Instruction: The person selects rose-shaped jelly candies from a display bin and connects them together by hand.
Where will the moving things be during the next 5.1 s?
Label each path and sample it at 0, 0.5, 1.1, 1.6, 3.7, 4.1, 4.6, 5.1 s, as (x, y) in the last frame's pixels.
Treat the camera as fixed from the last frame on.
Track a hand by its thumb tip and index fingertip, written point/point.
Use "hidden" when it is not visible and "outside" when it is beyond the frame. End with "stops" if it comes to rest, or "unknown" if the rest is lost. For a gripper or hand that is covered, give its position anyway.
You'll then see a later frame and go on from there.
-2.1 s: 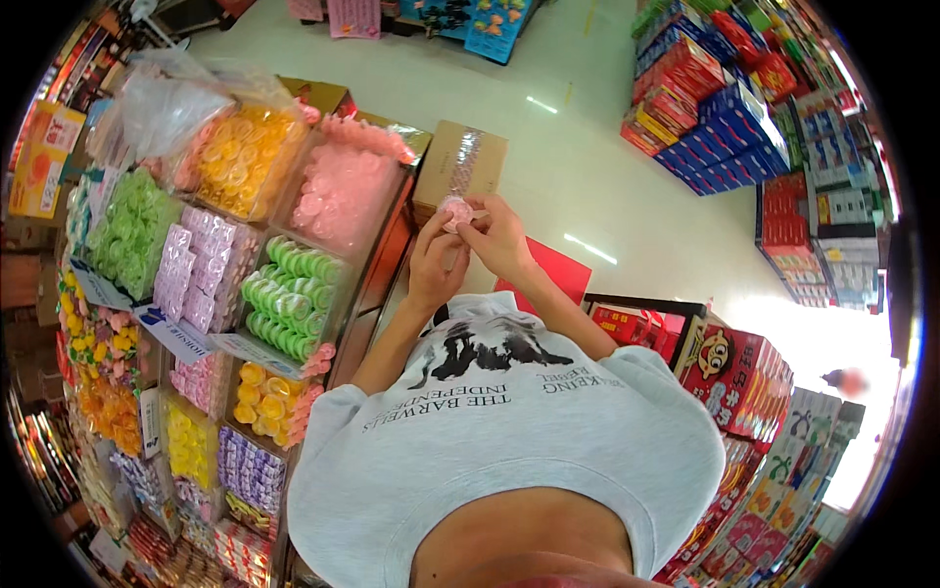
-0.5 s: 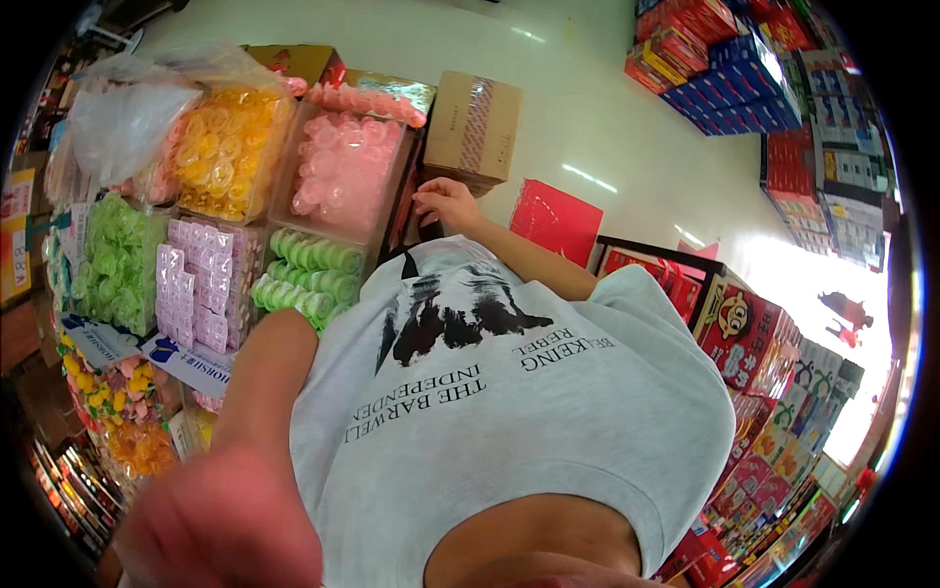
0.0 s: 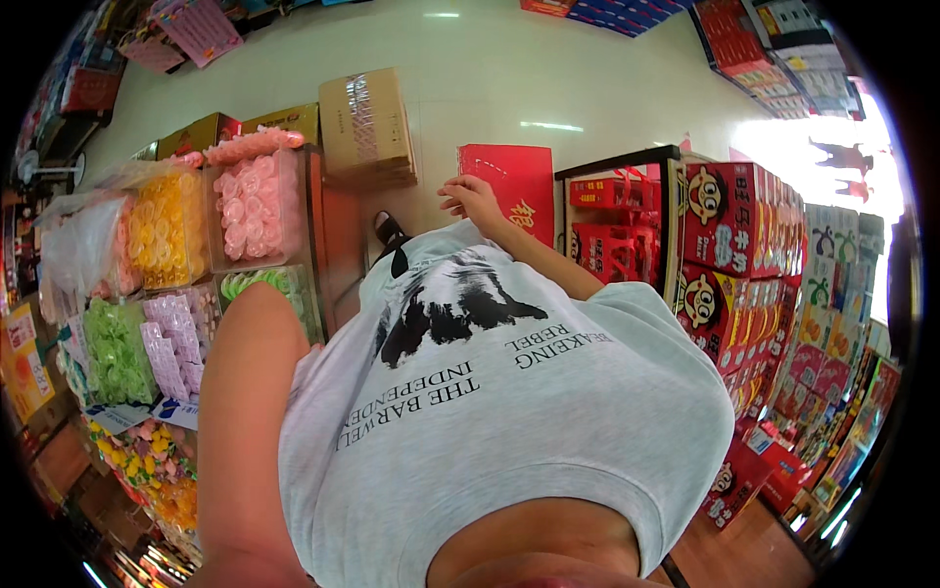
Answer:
pink rose-shaped jelly candy: hidden hidden (834, 248) (810, 205) (797, 269) (688, 304) (550, 313) (251, 225)
right hand: (449, 188)/(445, 187) (525, 215)/(521, 214) (641, 229)/(642, 225) (757, 190)/(769, 202) (682, 226)/(685, 221) (597, 235)/(600, 227) (513, 193)/(513, 184) (332, 175)/(335, 162)

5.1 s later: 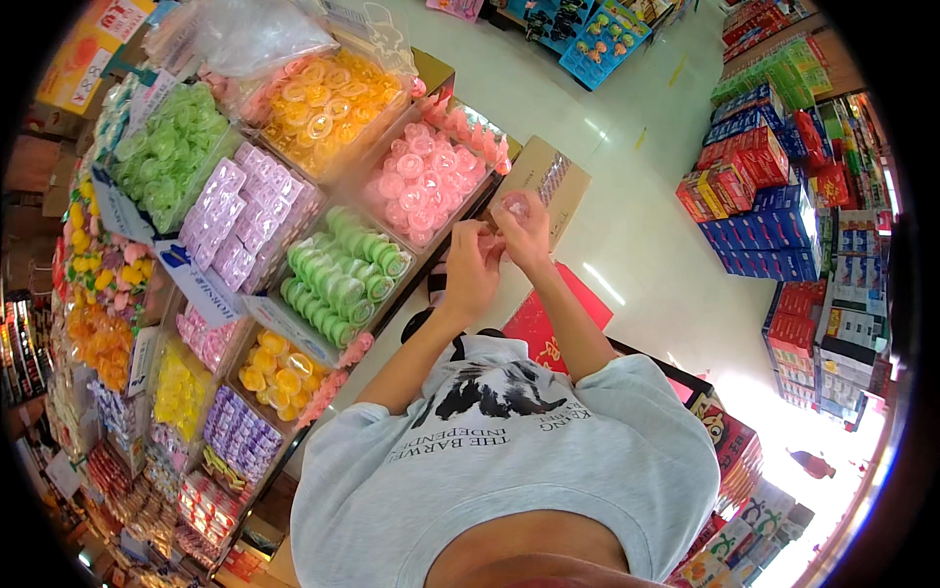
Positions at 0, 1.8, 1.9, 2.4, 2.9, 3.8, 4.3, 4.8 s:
pink rose-shaped jelly candy: (515, 207) (418, 132) hidden hidden hidden hidden hidden hidden
left hand: (499, 248)/(489, 229) (182, 215)/(180, 178) (117, 388)/(92, 315) unknown
right hand: (499, 209)/(504, 202) (447, 174)/(453, 149) (457, 189)/(460, 170) (540, 325)/(544, 329) (523, 378)/(520, 382) (463, 374)/(464, 376) (437, 362)/(432, 360) (387, 397)/(383, 387)

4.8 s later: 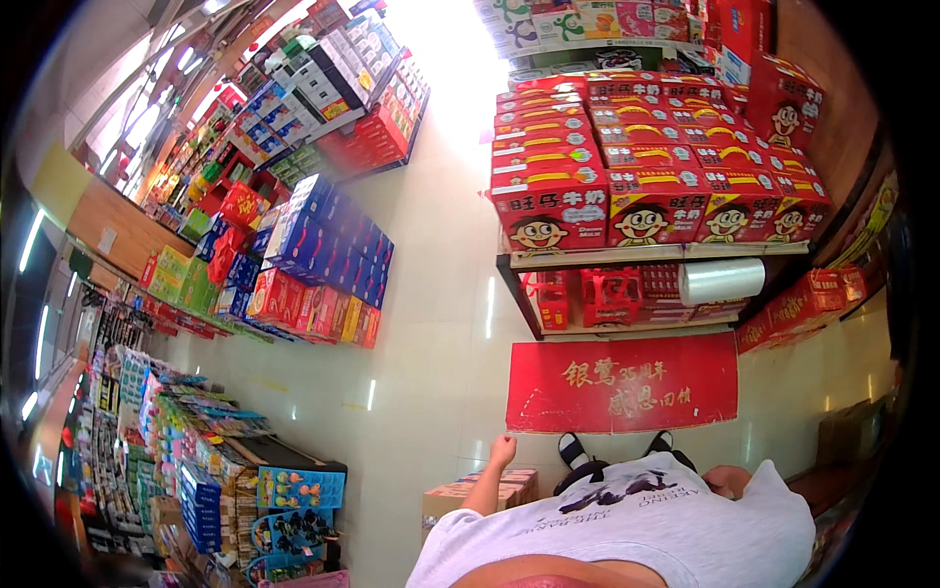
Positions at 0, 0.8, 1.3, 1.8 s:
left hand: (514, 437)/(512, 440) (582, 425)/(574, 428) (669, 371)/(662, 366) (705, 319)/(698, 319)
right hand: (695, 484)/(689, 488) (685, 508)/(680, 508) (673, 493)/(665, 493) (697, 459)/(686, 465)

